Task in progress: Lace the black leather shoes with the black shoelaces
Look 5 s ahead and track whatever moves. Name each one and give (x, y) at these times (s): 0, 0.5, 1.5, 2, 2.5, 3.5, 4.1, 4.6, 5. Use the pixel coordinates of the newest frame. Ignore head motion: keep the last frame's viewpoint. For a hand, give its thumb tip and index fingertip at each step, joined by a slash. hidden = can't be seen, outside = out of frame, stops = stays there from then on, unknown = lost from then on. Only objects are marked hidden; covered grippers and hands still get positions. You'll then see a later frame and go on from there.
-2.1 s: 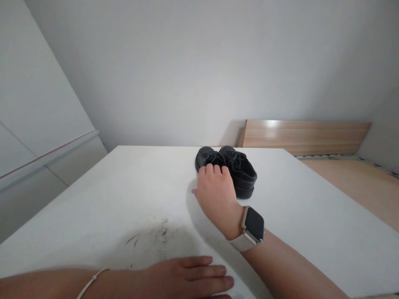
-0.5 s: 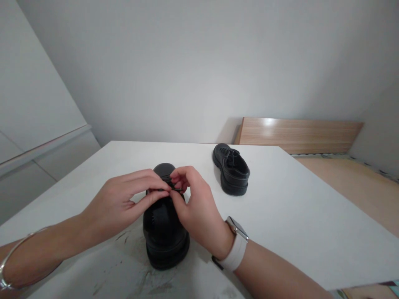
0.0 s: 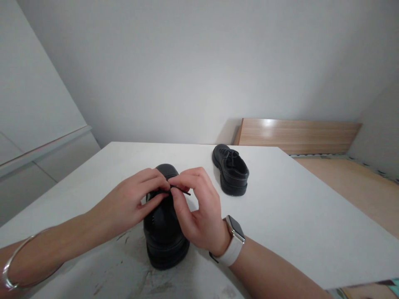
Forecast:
black shoelace: (171, 187) (162, 188) (161, 189) (160, 188) (161, 187) (166, 190) (162, 184) (172, 183) (172, 184)
left hand: (165, 192)/(169, 191) (149, 189)/(154, 192) (155, 190)/(153, 189) (154, 186)/(152, 190) (148, 185)/(143, 181) (156, 190)/(155, 192) (142, 180)/(142, 172) (144, 180)/(143, 180) (143, 185)/(143, 192)
right hand: (176, 191)/(167, 186) (172, 184)/(172, 181) (174, 181)/(175, 183) (172, 182)/(176, 181) (172, 183)/(170, 186) (176, 180)/(174, 185) (173, 188)/(176, 178) (204, 167)/(199, 159) (209, 160)/(201, 157)

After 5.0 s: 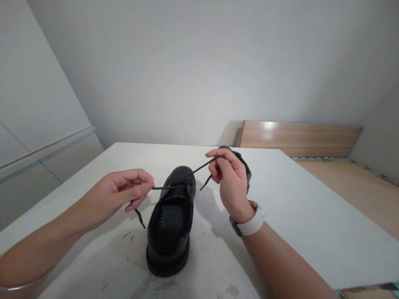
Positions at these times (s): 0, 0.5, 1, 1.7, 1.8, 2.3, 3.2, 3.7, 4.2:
left hand: (151, 185)/(150, 192) (162, 187)/(163, 187) (168, 188)/(168, 190) (171, 182)/(168, 185) (170, 182)/(167, 184) (161, 177)/(157, 170) (141, 167)/(145, 165) (129, 154)/(131, 163) (114, 178)/(118, 212)
right hand: (214, 161)/(206, 159) (191, 171)/(183, 178) (191, 182)/(188, 183) (186, 180)/(186, 174) (187, 181)/(186, 175) (207, 160)/(207, 160) (220, 153)/(214, 150) (223, 157)/(208, 147) (215, 163)/(185, 179)

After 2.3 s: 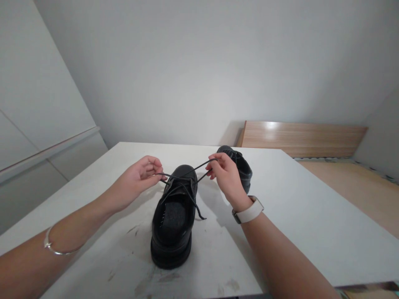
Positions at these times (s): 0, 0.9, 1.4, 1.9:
left hand: (165, 176)/(162, 168) (147, 165)/(150, 163) (135, 153)/(137, 162) (124, 175)/(126, 207)
right hand: (209, 159)/(209, 159) (222, 153)/(216, 150) (225, 157)/(210, 147) (217, 162)/(189, 177)

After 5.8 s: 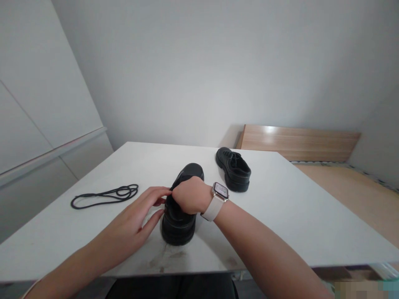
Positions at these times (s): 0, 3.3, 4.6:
black leather shoe: (182, 208) (157, 170) (140, 152)
black leather shoe: (234, 169) (234, 169) (222, 168)
black shoelace: (233, 157) (233, 157) (223, 157)
left hand: (165, 209)/(172, 192) (141, 217)/(131, 181) (140, 156)/(115, 134)
right hand: (180, 205)/(182, 204) (117, 220)/(122, 222) (223, 169)/(222, 167)

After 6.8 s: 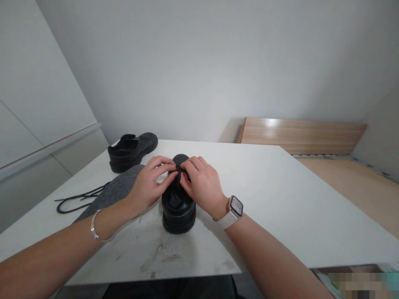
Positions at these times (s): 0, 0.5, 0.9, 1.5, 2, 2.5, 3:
left hand: (175, 172)/(178, 172) (176, 172)/(178, 172) (177, 177)/(178, 179) (172, 173)/(172, 173) (170, 167)/(168, 168) (152, 163)/(163, 177) (173, 170)/(173, 167)
right hand: (183, 173)/(180, 171) (181, 172)/(180, 175) (203, 163)/(195, 169) (183, 174)/(184, 176) (185, 167)/(189, 164) (194, 160)/(187, 166) (187, 169)/(185, 170)

